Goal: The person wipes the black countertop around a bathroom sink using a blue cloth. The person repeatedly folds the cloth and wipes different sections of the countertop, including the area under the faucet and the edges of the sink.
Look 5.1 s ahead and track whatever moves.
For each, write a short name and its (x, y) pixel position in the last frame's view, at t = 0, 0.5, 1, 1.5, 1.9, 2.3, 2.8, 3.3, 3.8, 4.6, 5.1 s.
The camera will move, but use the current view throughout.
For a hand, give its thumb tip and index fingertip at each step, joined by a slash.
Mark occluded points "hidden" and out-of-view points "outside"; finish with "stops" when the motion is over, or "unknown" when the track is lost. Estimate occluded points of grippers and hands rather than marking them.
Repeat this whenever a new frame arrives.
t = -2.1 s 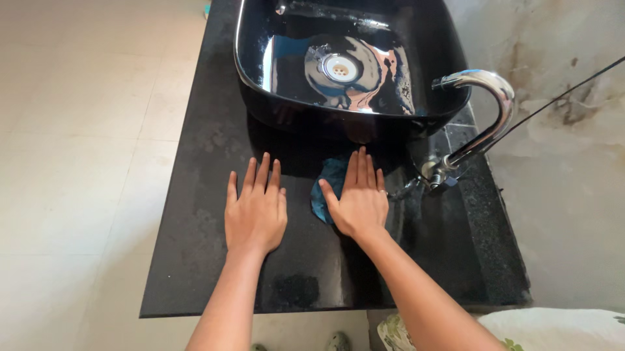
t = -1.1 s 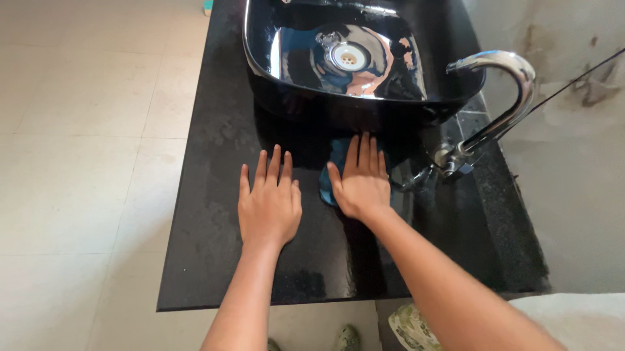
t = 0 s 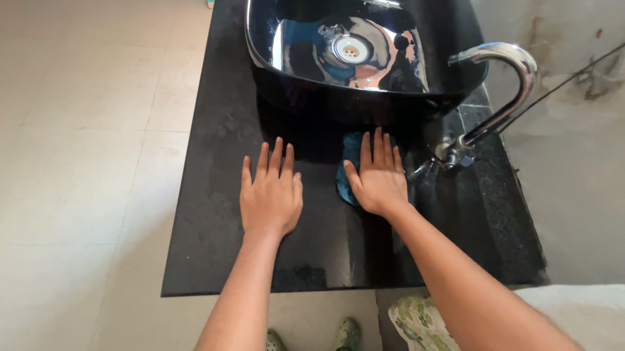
blue cloth: (361, 170) (372, 261) (384, 175) (373, 253) (368, 229) (364, 174) (363, 187) (360, 236) (353, 188) (343, 222) (326, 170)
right hand: (348, 165)/(371, 135) (361, 279)/(371, 234) (374, 165)/(389, 135) (355, 249)/(373, 213) (353, 221)/(364, 185) (351, 165)/(362, 134) (349, 182)/(364, 151) (341, 229)/(358, 194) (336, 179)/(354, 148) (322, 220)/(341, 183) (306, 166)/(322, 131)

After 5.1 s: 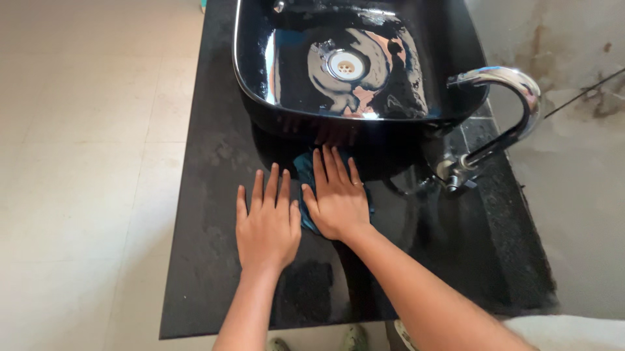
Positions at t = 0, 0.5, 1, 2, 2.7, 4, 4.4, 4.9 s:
blue cloth: (326, 191) (327, 221) (331, 253) (311, 189) (315, 208) (318, 234) (310, 227) (298, 200)
left hand: (295, 203)/(285, 172) (291, 202)/(285, 171) (288, 202)/(282, 171) (286, 197)/(277, 171) (272, 194)/(264, 172) (309, 220)/(310, 190) (343, 223)/(322, 190) (336, 191)/(319, 156)
right hand: (306, 188)/(321, 151) (306, 226)/(324, 188) (310, 250)/(321, 209) (294, 187)/(303, 151) (296, 213)/(306, 174) (404, 232)/(409, 194) stops

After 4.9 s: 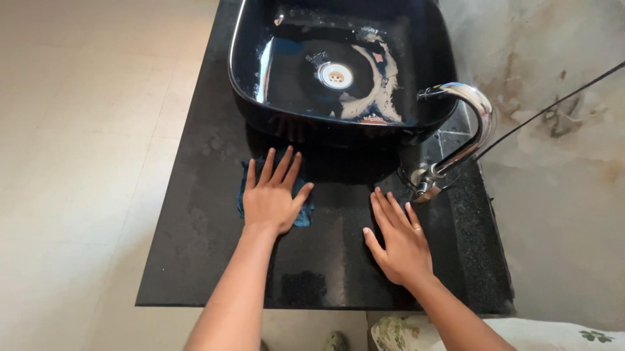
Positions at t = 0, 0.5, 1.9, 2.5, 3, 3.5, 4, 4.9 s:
blue cloth: (274, 192) (266, 236) (274, 245) (276, 175) (268, 232) (248, 178) (248, 166) (224, 172)
left hand: (310, 186)/(297, 154) (302, 246)/(288, 212) (311, 258)/(306, 223) (311, 175)/(307, 147) (300, 247)/(294, 214) (282, 180)/(280, 151) (281, 163)/(277, 137) (257, 164)/(241, 138)
right hand: (366, 230)/(374, 193) (367, 232)/(375, 195) (368, 231)/(377, 192) (367, 226)/(375, 188) (366, 229)/(375, 190) (363, 224)/(372, 186) (364, 225)/(373, 186) (339, 221)/(372, 190)

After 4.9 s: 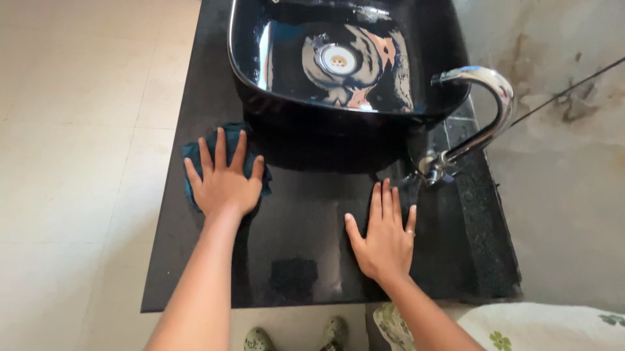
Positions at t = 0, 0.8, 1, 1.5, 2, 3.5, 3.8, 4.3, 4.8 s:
blue cloth: (226, 169) (219, 170) (224, 203) (260, 256) (223, 174) (244, 165) (263, 182) (306, 264) (246, 199)
left hand: (261, 159)/(242, 131) (255, 174)/(241, 144) (263, 210)/(247, 177) (301, 260)/(281, 227) (260, 168)/(241, 139) (280, 163)/(253, 132) (299, 192)/(287, 158) (343, 284)/(340, 243) (278, 216)/(276, 181)

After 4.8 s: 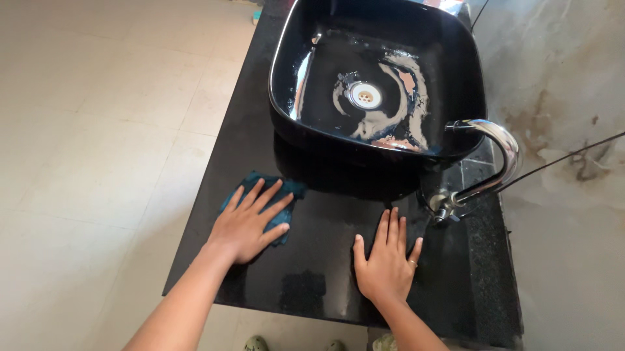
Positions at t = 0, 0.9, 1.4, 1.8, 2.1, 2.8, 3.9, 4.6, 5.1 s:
blue cloth: (260, 207) (234, 248) (223, 210) (222, 208) (220, 248) (229, 170) (255, 180) (276, 222) (288, 202)
left hand: (287, 226)/(289, 194) (259, 272)/(260, 237) (247, 221)/(245, 190) (250, 221)/(247, 189) (247, 274)/(246, 237) (251, 173)/(244, 145) (284, 189)/(280, 158) (305, 248)/(300, 210) (319, 214)/(313, 179)
right hand: (360, 238)/(391, 212) (357, 245)/(373, 214) (354, 245)/(364, 209) (354, 247)/(365, 210) (354, 249)/(365, 213) (350, 246)/(361, 207) (347, 246)/(360, 207) (344, 249)/(358, 210) (338, 248)/(358, 208)

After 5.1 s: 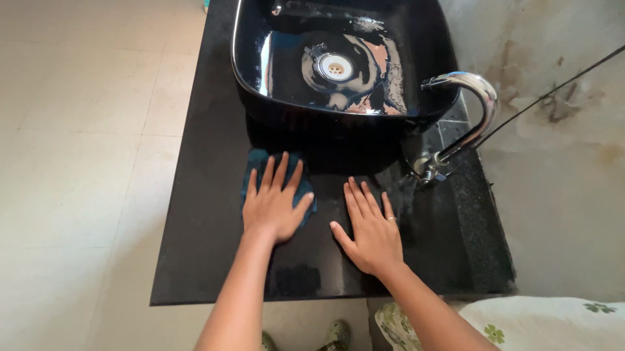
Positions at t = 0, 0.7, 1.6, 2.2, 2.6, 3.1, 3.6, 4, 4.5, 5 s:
blue cloth: (277, 187) (286, 186) (322, 245) (319, 181) (317, 183) (380, 260) (383, 254) (369, 199) (392, 237) (431, 260)
left hand: (310, 194)/(299, 160) (320, 204)/(309, 168) (284, 210)/(281, 184) (280, 205)/(274, 173) (280, 207)/(274, 175) (277, 210)/(270, 176) (291, 199)/(280, 166) stops
right hand: (333, 225)/(348, 183) (338, 221)/(350, 182) (325, 246)/(318, 217) (284, 179)/(307, 145) (284, 180)/(304, 148) (356, 254)/(371, 218) (359, 219)/(372, 203) (344, 165)/(358, 156) (367, 218)/(371, 196) (420, 236)/(436, 205)

